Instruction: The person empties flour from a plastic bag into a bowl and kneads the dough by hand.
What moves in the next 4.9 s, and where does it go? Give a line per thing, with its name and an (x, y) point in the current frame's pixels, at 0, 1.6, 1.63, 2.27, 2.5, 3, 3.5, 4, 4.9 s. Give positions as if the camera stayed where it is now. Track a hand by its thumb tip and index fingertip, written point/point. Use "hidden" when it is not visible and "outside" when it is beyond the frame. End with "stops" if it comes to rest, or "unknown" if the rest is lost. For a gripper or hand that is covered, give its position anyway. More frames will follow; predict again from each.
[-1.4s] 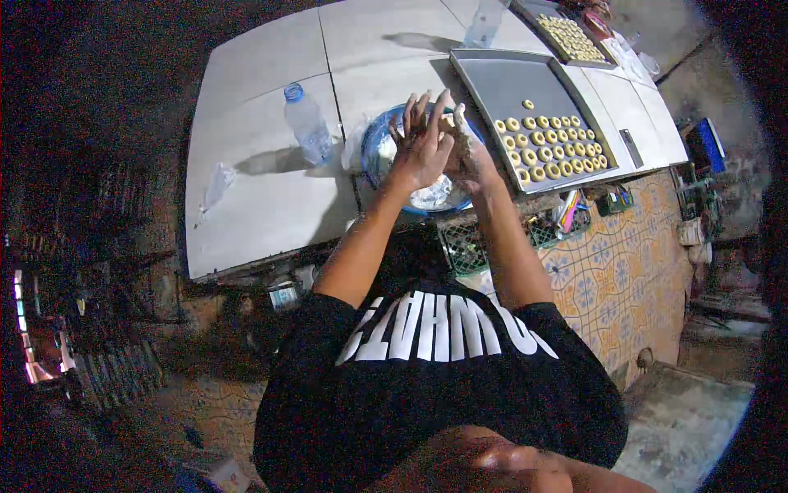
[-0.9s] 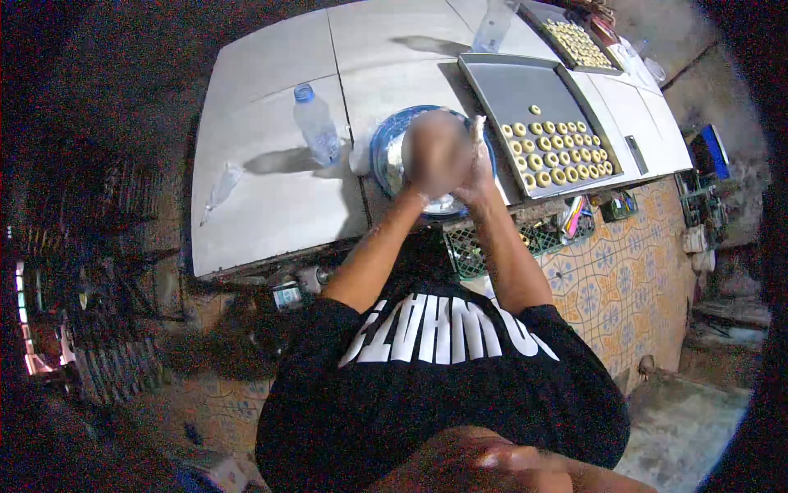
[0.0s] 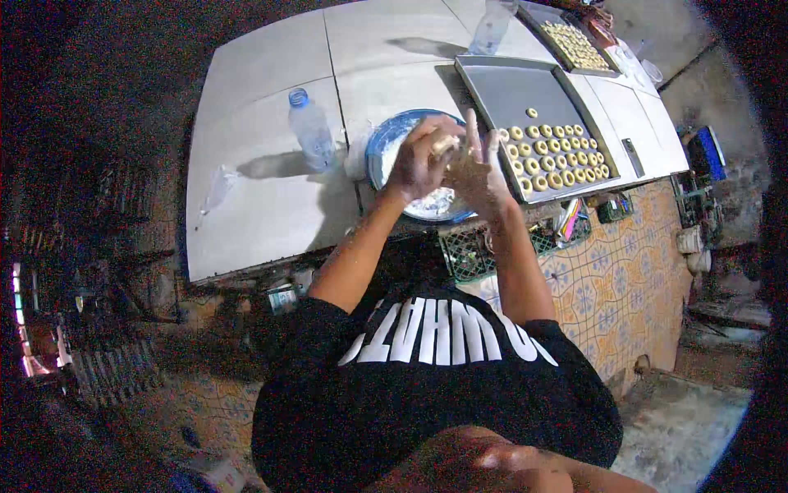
lump of pale dough: (441, 145) (436, 149) (436, 149) (391, 124) (422, 141) (417, 146) (400, 143) (408, 137) (449, 155)
left hand: (455, 150)/(451, 128) (417, 128)/(428, 140) (423, 128)/(430, 143) (373, 108)/(384, 93) (401, 108)/(439, 108) (442, 167)/(438, 145) (395, 115)/(418, 110) (429, 135)/(428, 125) (450, 127)/(437, 99)
right hand: (452, 170)/(447, 132) (462, 114)/(436, 100) (463, 114)/(438, 101) (512, 118)/(463, 88) (510, 117)/(461, 87) (460, 125)/(423, 97) (521, 116)/(482, 88) (484, 126)/(442, 92) (429, 149)/(425, 141)

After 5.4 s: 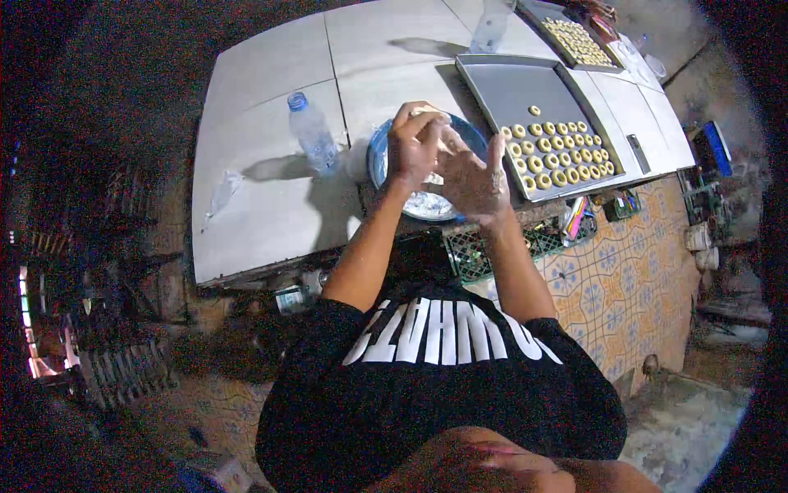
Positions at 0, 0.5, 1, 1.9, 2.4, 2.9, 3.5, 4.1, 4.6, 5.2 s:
lump of pale dough: (440, 126) (398, 131) (405, 136) (426, 152) (385, 136) (424, 140) (427, 145) (438, 160) (457, 178) (424, 153)
left hand: (441, 121)/(443, 117) (369, 111)/(384, 107) (451, 136)/(442, 133) (448, 152)/(430, 134) (359, 127)/(392, 112) (406, 139)/(423, 135) (433, 168)/(438, 141) (452, 147)/(453, 139) (452, 152)/(457, 126) (439, 160)/(424, 134)
right hand: (505, 137)/(437, 128) (506, 132)/(459, 120) (446, 153)/(450, 128) (531, 121)/(469, 89) (539, 135)/(465, 88) (482, 121)/(463, 87) (498, 135)/(448, 88) (464, 137)/(454, 116) (472, 170)/(454, 142) (465, 166)/(440, 149)

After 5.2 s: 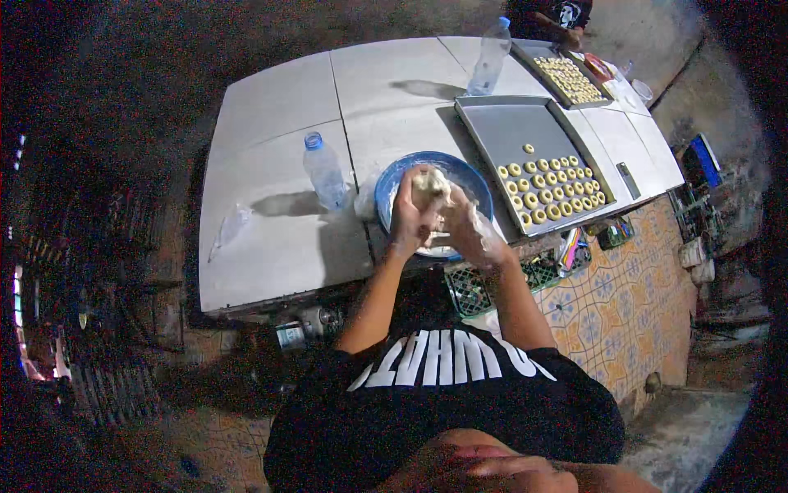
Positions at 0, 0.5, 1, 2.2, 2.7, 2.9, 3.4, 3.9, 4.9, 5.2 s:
lump of pale dough: (431, 190) (451, 213) (461, 200) (442, 224) (442, 224) (442, 224) (442, 224) (442, 224) (442, 224) (426, 224)
clear plastic flour bag: (366, 202) (366, 202) (366, 202) (432, 161) (567, 162) (598, 160) (606, 169) (593, 137) stops
left hand: (443, 197)/(430, 173) (437, 186)/(441, 197) (419, 206)/(406, 174) (415, 167)/(411, 163) (560, 162)/(555, 161) (589, 160)/(580, 153) (603, 165)/(591, 152) (593, 156)/(586, 147) (464, 180)/(464, 175) (390, 215)/(377, 204)
right hand: (468, 201)/(444, 186) (463, 209)/(459, 193) (471, 192)/(464, 191) (473, 194)/(470, 185) (571, 174)/(566, 171) (602, 171)/(598, 168) (605, 179)/(600, 174) (586, 152)/(586, 142) (497, 195)/(488, 174) (440, 229)/(420, 206)

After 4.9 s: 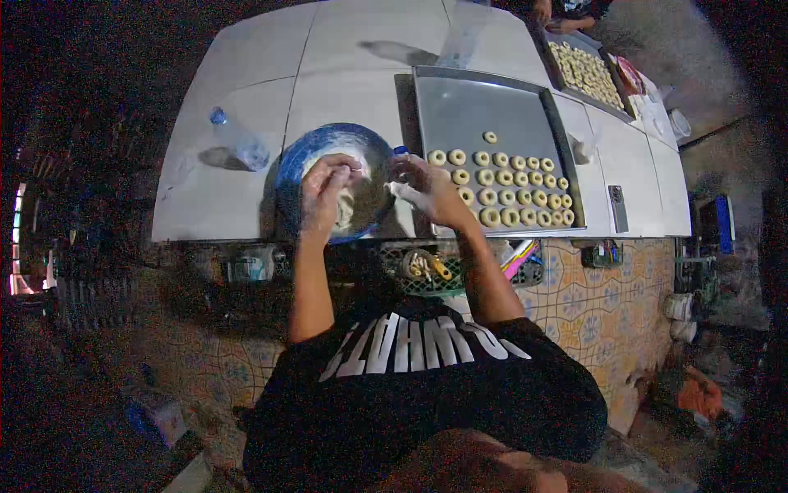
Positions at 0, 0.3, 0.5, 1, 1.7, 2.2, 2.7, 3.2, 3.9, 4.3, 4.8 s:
lump of pale dough: (343, 208) (331, 198) (345, 193) (369, 158) (364, 202) (357, 180) (319, 160) (319, 162) (328, 199) (309, 139) (339, 172)
blue mixing bowl: (336, 181) (346, 180) (354, 180) (353, 182) (354, 179) (343, 184) (347, 176) (337, 188) (340, 187) stops
left hand: (348, 166)/(354, 160) (293, 185)/(283, 172) (303, 188)/(288, 159) (303, 191)/(290, 160) (301, 190)/(286, 163) (291, 198)/(277, 162) (295, 195)/(280, 167) (285, 205)/(269, 172) (287, 205)/(277, 174) (292, 201)/(276, 175) (291, 196)/(279, 169)
right hand: (400, 187)/(400, 160) (344, 207)/(329, 180) (352, 202)/(346, 185) (360, 180)/(366, 148) (363, 223)/(354, 202) (353, 191)/(349, 173) (316, 171)/(315, 153) (332, 162)/(321, 150) (322, 210)/(323, 197) (313, 149)/(311, 133) (332, 182)/(330, 160)

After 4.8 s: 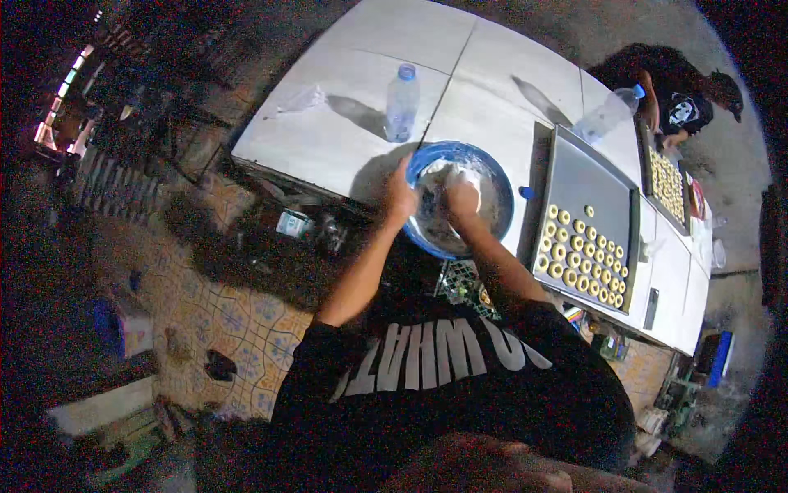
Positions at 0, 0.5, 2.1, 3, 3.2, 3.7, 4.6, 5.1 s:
lump of pale dough: (456, 181) (447, 164) (461, 187) (467, 171) (444, 179) (448, 194) (472, 186) (470, 181)
blue mixing bowl: (457, 200) (445, 191) (456, 193) (454, 198) (458, 197) (458, 208) (473, 190) (480, 193)
left hand: (412, 182)/(414, 152) (398, 184)/(391, 151) (415, 173)/(412, 141) (414, 184)/(411, 148) (417, 181)/(416, 145) (413, 185)/(421, 157) (437, 163)/(443, 134) (444, 159)/(456, 137)
right hand: (445, 187)/(453, 166) (442, 173)/(441, 166) (455, 209)/(467, 185) (457, 176)/(459, 168) (461, 202)/(464, 181) (435, 194)/(457, 186) (453, 180)/(480, 178) (450, 176)/(477, 167)

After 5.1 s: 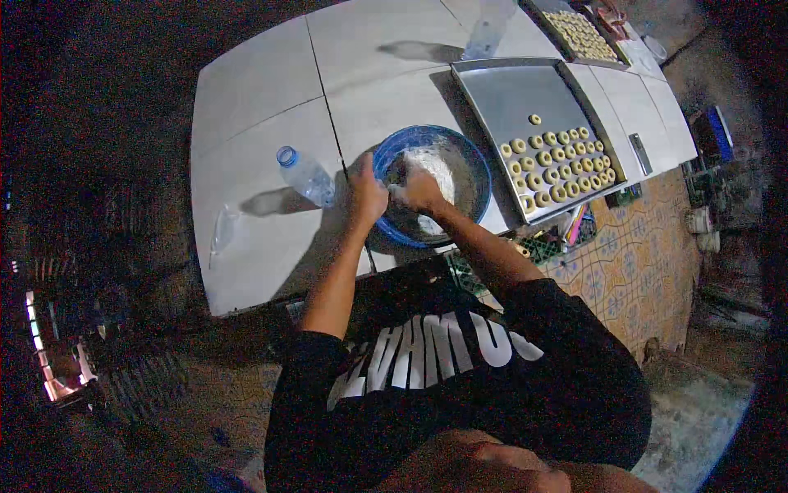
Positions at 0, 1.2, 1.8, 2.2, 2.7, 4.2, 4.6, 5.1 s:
lump of pale dough: (411, 179) (441, 186) (412, 172) (405, 162) (416, 169) (404, 190) (411, 185) (418, 209)
blue mixing bowl: (428, 186) (426, 182) (424, 182) (429, 184) (420, 183) (404, 204) (401, 199) (405, 198)
left hand: (375, 183)/(369, 155) (373, 183)/(360, 153) (368, 172)/(365, 143) (373, 176)/(372, 153) (416, 182)/(419, 159) (410, 212)/(411, 178) (406, 207)/(407, 169) (416, 229)/(423, 202)
right hand: (391, 190)/(406, 160) (430, 203)/(432, 185) (404, 183)/(407, 171) (413, 160)/(416, 149) (466, 165)/(465, 154) (436, 186)/(434, 171) (435, 185)/(434, 170) (439, 176)/(441, 166)

